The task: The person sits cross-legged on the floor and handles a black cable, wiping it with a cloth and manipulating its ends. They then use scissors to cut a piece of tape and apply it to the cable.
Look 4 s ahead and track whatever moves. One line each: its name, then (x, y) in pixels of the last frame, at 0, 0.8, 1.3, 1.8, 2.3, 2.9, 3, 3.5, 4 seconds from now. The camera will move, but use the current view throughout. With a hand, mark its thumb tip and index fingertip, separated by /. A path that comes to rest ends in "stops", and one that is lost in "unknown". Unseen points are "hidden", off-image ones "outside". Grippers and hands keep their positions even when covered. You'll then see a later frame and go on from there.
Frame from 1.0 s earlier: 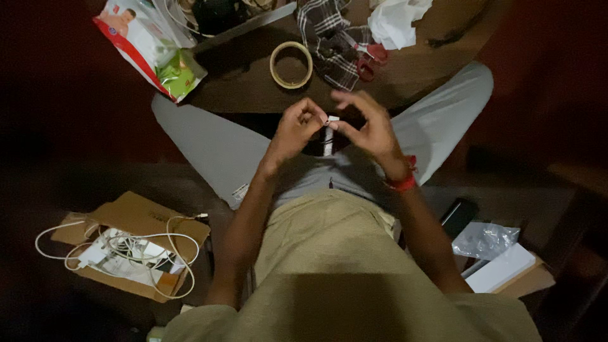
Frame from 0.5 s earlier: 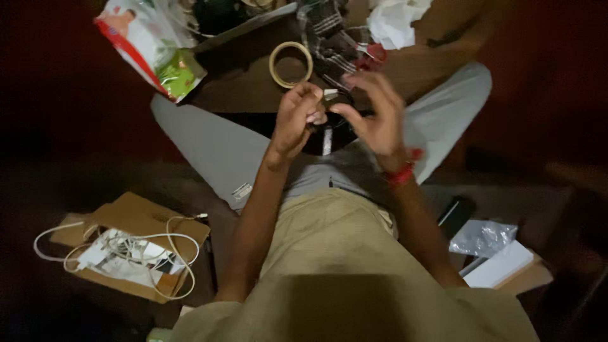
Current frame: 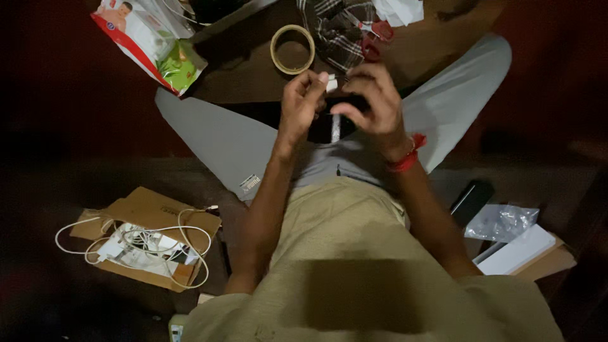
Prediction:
coiled black cable with white tape: (333, 98) (340, 106) (339, 108) (341, 112) (340, 113) (361, 58) (367, 49) outside outside
left hand: (324, 77)/(324, 91) (333, 88)/(332, 93) (333, 87)/(330, 93) (334, 89)/(332, 95) (337, 89)/(330, 98) (343, 46)/(355, 51) (347, 40)/(356, 40) outside outside
right hand: (333, 106)/(350, 84) (350, 84)/(351, 83) (341, 95)/(348, 81) (348, 94)/(346, 106) (348, 95)/(353, 92) (375, 64)/(372, 61) (378, 55)/(377, 49) (392, 35)/(389, 25) outside

